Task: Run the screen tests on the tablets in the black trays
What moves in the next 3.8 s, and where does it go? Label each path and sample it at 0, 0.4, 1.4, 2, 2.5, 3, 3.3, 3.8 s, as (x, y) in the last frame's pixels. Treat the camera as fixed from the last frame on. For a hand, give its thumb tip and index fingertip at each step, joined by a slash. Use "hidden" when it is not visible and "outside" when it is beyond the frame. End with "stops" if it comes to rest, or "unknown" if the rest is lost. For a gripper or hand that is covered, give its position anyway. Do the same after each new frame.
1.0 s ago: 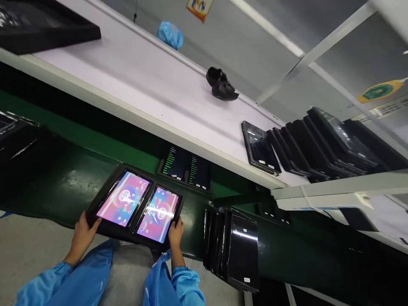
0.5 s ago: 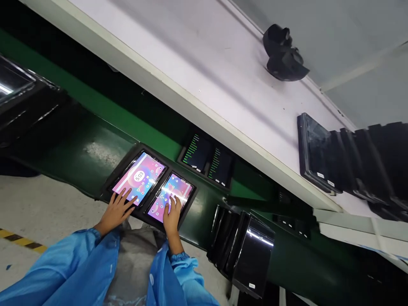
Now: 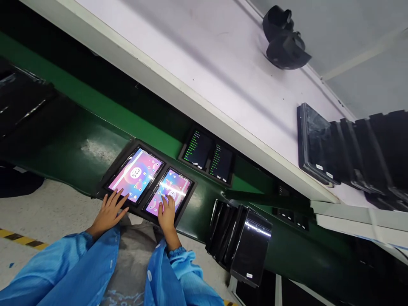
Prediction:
black tray with two tablets: (152, 183) (152, 183) (154, 194) (149, 196) (151, 196) (154, 196) stops
left hand: (126, 207)/(128, 194) (114, 207)/(108, 192) (129, 173)/(120, 166) (117, 190)/(104, 183) (120, 185)/(105, 181) (127, 185)/(105, 180) (123, 188)/(105, 180) unknown
right hand: (162, 202)/(161, 195) (168, 181)/(170, 173) (179, 177)/(182, 179) (159, 166)/(160, 159) (159, 165)/(160, 159) (158, 165)/(159, 159) (160, 162)/(160, 159) (159, 166)/(160, 159)

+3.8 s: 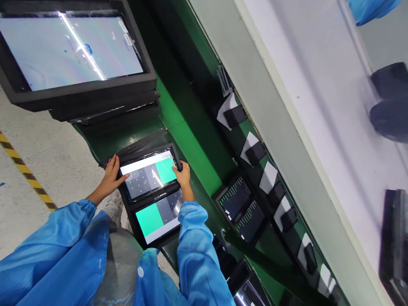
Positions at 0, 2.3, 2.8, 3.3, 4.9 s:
right hand: (174, 168)/(178, 161) (147, 225)/(146, 222) (182, 225)/(187, 234) (188, 208)/(195, 227) (146, 226)/(154, 252)

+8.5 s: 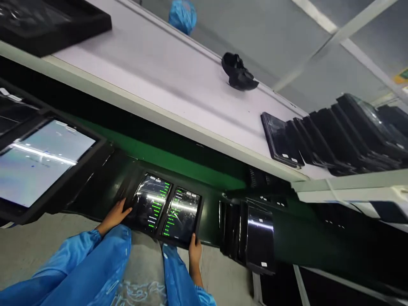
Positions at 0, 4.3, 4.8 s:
black tray with two tablets: (166, 211) (210, 168) (210, 168)
black tray with two tablets: (32, 149) (89, 184) (129, 204)
right hand: (194, 233)/(191, 239) (141, 153)/(141, 153) unknown

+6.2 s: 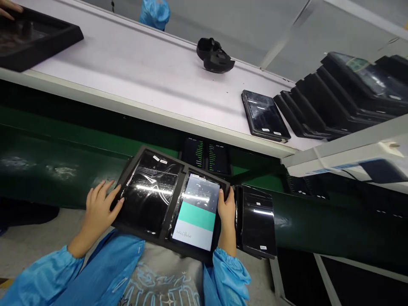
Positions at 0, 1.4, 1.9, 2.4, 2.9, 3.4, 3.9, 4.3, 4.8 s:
left hand: (121, 199)/(121, 188) (125, 219)/(132, 207) (142, 224)/(148, 211) (151, 190)/(152, 178) (106, 229)/(114, 213) (128, 208)/(132, 201) (137, 193)/(142, 187) (159, 181)/(164, 173) (160, 179)/(164, 169)
right hand: (221, 190)/(230, 186) (226, 200)/(228, 195) (225, 202)/(226, 196) (224, 202)/(225, 196) (197, 223)/(194, 214) (188, 223)/(185, 212) (192, 212)/(189, 203) (198, 224)/(194, 217) (198, 237)/(195, 228)

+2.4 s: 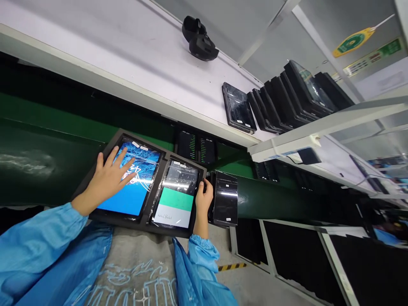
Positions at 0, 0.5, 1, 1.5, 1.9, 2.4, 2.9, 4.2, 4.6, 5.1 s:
left hand: (133, 176)/(134, 163) (81, 218)/(92, 201) (107, 195)/(111, 188) (118, 179)/(123, 173) (142, 166)/(146, 158) (143, 164)/(147, 154) (109, 176)/(116, 168) (151, 161)/(154, 151) (134, 158)/(139, 153) (107, 174)/(114, 157)
right hand: (203, 183)/(203, 179) (179, 203)/(177, 196) (171, 204)/(168, 195) (175, 194)/(171, 186) (180, 205)/(176, 199) (181, 215)/(177, 208) (169, 206)/(165, 198) (182, 225)/(181, 215) (182, 219)/(179, 209) (182, 218)/(178, 210)

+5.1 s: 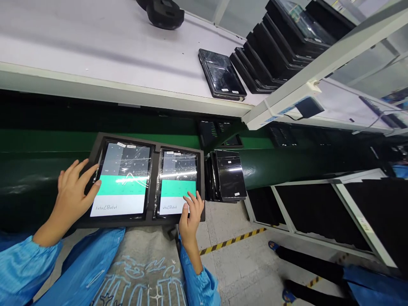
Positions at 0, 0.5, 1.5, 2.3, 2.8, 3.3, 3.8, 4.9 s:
black tray with two tablets: (147, 181) (147, 181) (147, 181) (147, 181) (147, 181) (147, 178) (143, 180) (140, 145)
left hand: (97, 181)/(99, 163) (93, 196)/(101, 178) (90, 198)/(99, 188) (98, 193)/(106, 184) (100, 181)/(104, 170) (104, 181)/(85, 160) (102, 177)/(83, 159) (87, 147)/(89, 148)
right hand: (187, 205)/(181, 198) (187, 204)/(181, 198) (176, 201)/(172, 192) (178, 198)/(178, 194) (178, 199)/(178, 193) (179, 198)/(177, 193) (181, 199)/(180, 193) (200, 144)/(195, 148)

